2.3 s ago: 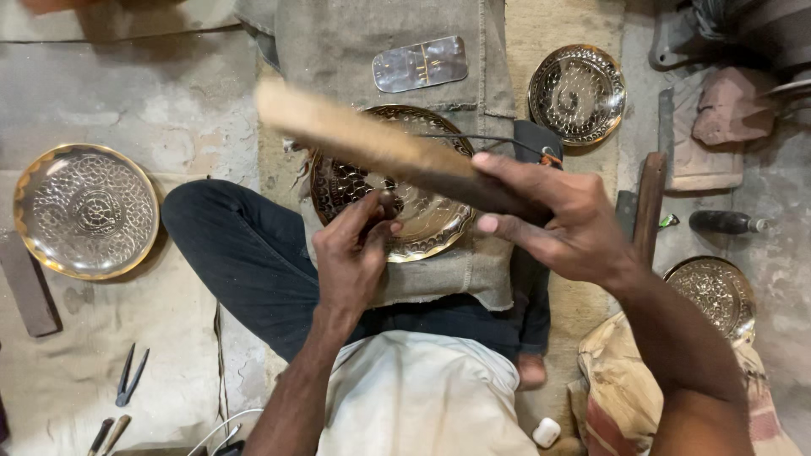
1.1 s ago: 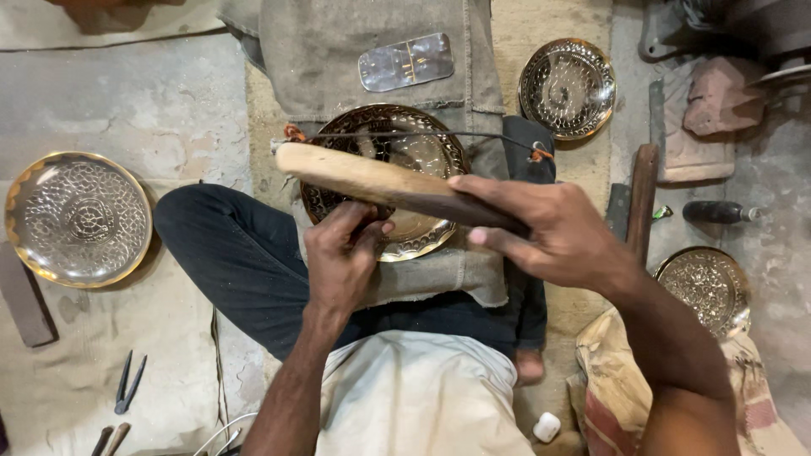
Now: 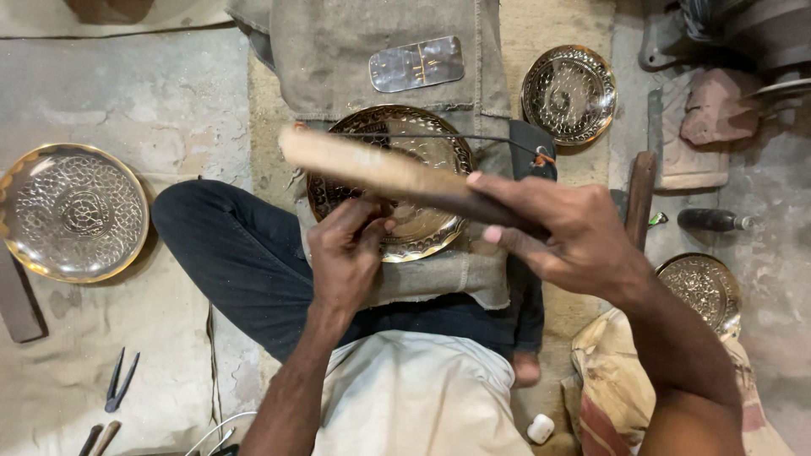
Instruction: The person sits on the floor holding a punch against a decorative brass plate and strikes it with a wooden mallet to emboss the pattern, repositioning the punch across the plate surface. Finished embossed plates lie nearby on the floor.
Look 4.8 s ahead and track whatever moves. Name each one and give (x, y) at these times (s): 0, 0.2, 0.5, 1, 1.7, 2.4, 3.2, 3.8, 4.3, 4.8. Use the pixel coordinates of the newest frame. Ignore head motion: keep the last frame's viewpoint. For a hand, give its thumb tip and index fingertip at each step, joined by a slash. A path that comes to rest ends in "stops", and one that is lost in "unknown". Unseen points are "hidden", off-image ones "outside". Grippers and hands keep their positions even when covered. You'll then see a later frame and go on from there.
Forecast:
wooden mallet stick: (412, 181) (411, 186) (420, 185) (466, 153) (459, 153) (457, 163) (508, 137) (453, 165) (426, 183) (439, 126)
left hand: (380, 220)/(391, 204) (380, 215)/(390, 201) (383, 215)/(391, 201) (395, 213)/(397, 180) (386, 208)/(400, 182) (386, 214)/(398, 185) (387, 208)/(395, 177) (380, 211)/(391, 179) (380, 214)/(389, 193) (374, 212)/(384, 188)
right hand: (485, 237)/(473, 184) (486, 242)/(469, 185) (493, 245)/(481, 187) (488, 259)/(495, 225) (479, 252)/(490, 226) (476, 260)/(495, 221) (489, 258)/(496, 215) (481, 261)/(489, 231) (480, 266)/(498, 244) (471, 236)/(479, 204)

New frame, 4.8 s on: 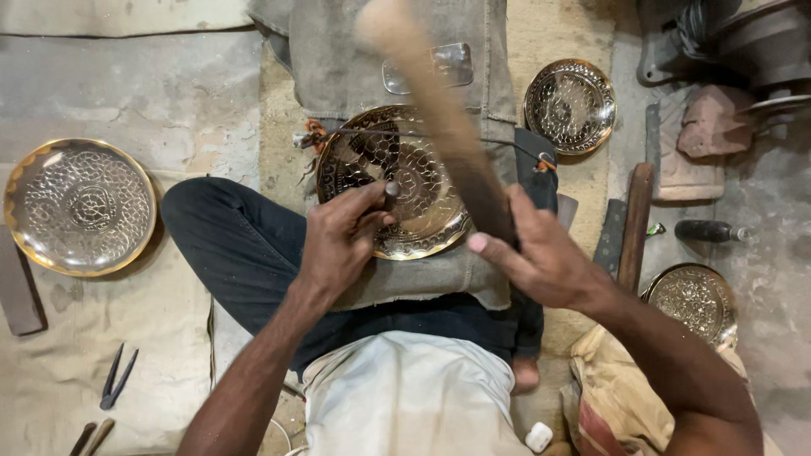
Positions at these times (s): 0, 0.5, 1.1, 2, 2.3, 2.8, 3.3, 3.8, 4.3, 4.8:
wooden mallet stick: (446, 129) (424, 190) (432, 165) (374, 109) (364, 131) (398, 180) (393, 156) (476, 185) (451, 211) (451, 179)
small metal punch: (392, 190) (390, 200) (394, 189) (364, 195) (364, 194) (365, 193) (365, 192) (428, 209) (415, 211) (403, 198)
left hand: (379, 213)/(390, 190) (381, 213)/(392, 195) (381, 214)/(390, 191) (371, 218)/(358, 186) (358, 223)/(359, 186) (368, 217)/(361, 199) (363, 222)/(364, 187) (394, 229)/(425, 199) (392, 232)/(416, 209) (394, 221)/(402, 187)
right hand: (475, 235)/(483, 207) (479, 265)/(495, 245) (478, 254)/(495, 229) (466, 197)/(465, 124) (457, 215)/(447, 144) (467, 234)/(450, 171) (468, 226)/(459, 160) (484, 280)/(503, 235) (477, 295)/(494, 249) (490, 262)/(508, 210)

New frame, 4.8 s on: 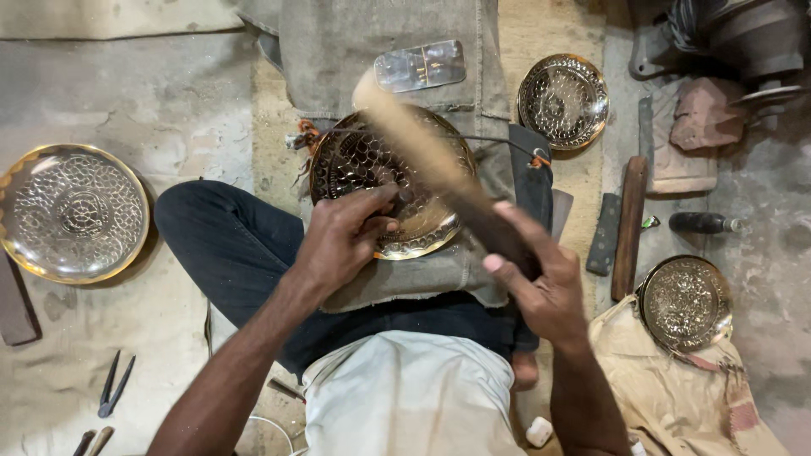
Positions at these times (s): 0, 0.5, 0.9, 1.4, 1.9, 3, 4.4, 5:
wooden mallet stick: (446, 177) (474, 158) (472, 154) (437, 189) (491, 59) (493, 210) (507, 171) (473, 191)
small metal punch: (398, 198) (403, 195) (402, 196) (400, 199) (339, 181) hidden (435, 200) (434, 196)
left hand: (390, 221)/(397, 187) (379, 219)/(399, 184) (371, 223)/(398, 187) (389, 219)/(399, 199) (357, 212)/(341, 164) (400, 231)/(439, 205) (418, 221)/(437, 186) (417, 221)/(433, 197)
right hand: (487, 260)/(503, 208) (496, 256)/(522, 199) (500, 253)/(525, 195) (484, 259)/(490, 206) (477, 135)/(501, 106) (536, 243)/(536, 226) (526, 223)/(519, 200) (533, 239)/(533, 217)

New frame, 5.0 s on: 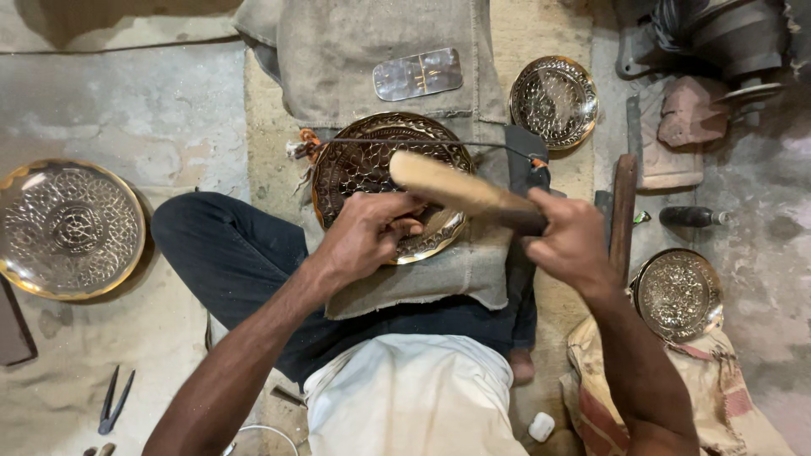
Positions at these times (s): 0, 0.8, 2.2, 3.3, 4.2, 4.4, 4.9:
wooden mallet stick: (469, 193) (487, 163) (454, 172) (522, 159) (539, 144) (503, 158) (534, 138)
small metal punch: (432, 199) (429, 194) (429, 190) (418, 187) (425, 190) stops
left hand: (415, 224)/(430, 200) (413, 214)/(430, 182) (411, 213)/(430, 181) (405, 211)/(415, 181) (399, 211)/(422, 182) (396, 213)/(424, 182) (402, 210)/(421, 181)
right hand: (530, 238)/(528, 216) (534, 217)/(536, 189) (529, 224)/(517, 191) (502, 191)/(516, 191) (511, 188)/(512, 159) (517, 192)/(516, 174) (508, 198)/(523, 192)

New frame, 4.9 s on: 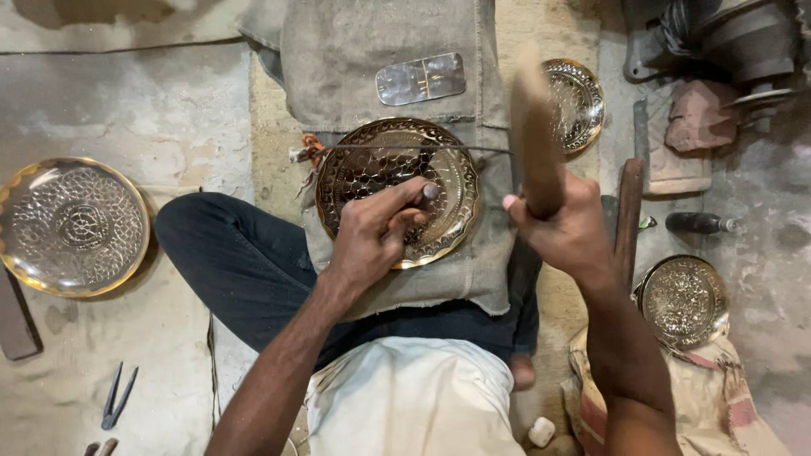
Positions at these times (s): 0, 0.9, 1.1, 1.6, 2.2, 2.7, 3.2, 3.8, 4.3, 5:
wooden mallet stick: (539, 142) (477, 163) (489, 153) (462, 132) (449, 183) (434, 169) (443, 163) (447, 177) (454, 176) (493, 114)
small metal punch: (430, 193) (430, 191) (395, 183) (409, 188) (405, 194) (406, 191) (408, 182) (410, 185) (411, 187) (306, 165)
left hand: (405, 212)/(424, 183) (394, 219)/(424, 181) (405, 205)/(407, 178) (402, 211)/(416, 183) (405, 207)/(416, 193) (405, 203)/(415, 184) (403, 197)/(412, 169) (407, 202)/(413, 181) (403, 201)/(415, 182) (341, 188)/(316, 149)
right hand: (512, 202)/(527, 196) (536, 225)/(529, 175) (519, 218)/(544, 179) (521, 247)/(539, 182) (508, 247)/(512, 190) (497, 228)/(497, 172) (502, 226)/(509, 163) (513, 237)/(512, 178) (517, 240)/(518, 181) (466, 223)/(496, 190)

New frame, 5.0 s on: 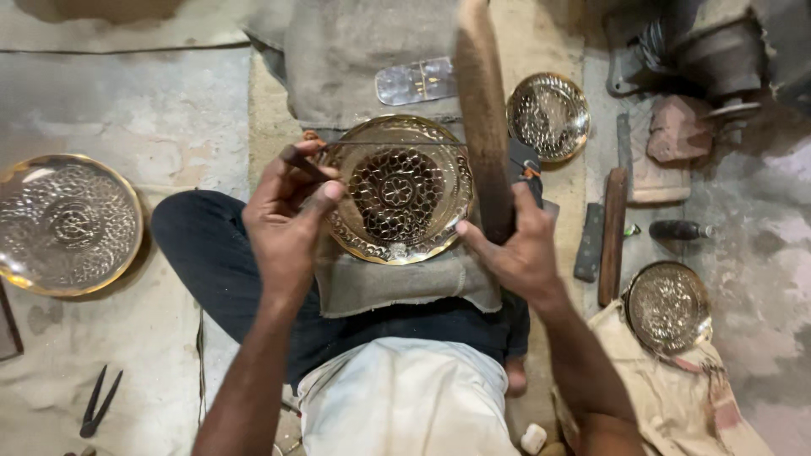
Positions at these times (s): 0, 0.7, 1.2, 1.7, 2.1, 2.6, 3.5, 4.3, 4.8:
wooden mallet stick: (484, 120) (437, 129) (420, 180) (412, 169) (412, 180) (405, 173) (423, 158) (421, 182) (425, 151)
small metal punch: (304, 165) (375, 196) (380, 206) (381, 207) (380, 209) (386, 210) (392, 203) (390, 206) (394, 201)
left hand: (337, 188)/(314, 149) (386, 222)/(384, 189) (383, 230)/(381, 199) (380, 231)/(385, 203) (380, 233)/(383, 201) (383, 232)/(387, 200) (386, 226)/(393, 197) (385, 223)/(394, 197) (380, 229)/(390, 197)
right hand: (459, 225)/(488, 193) (474, 226)/(496, 173) (493, 257)/(489, 188) (480, 226)/(468, 167) (481, 235)/(469, 175) (477, 231)/(462, 184) (481, 229)/(485, 167) (480, 234)/(472, 183) (484, 227)/(488, 171)

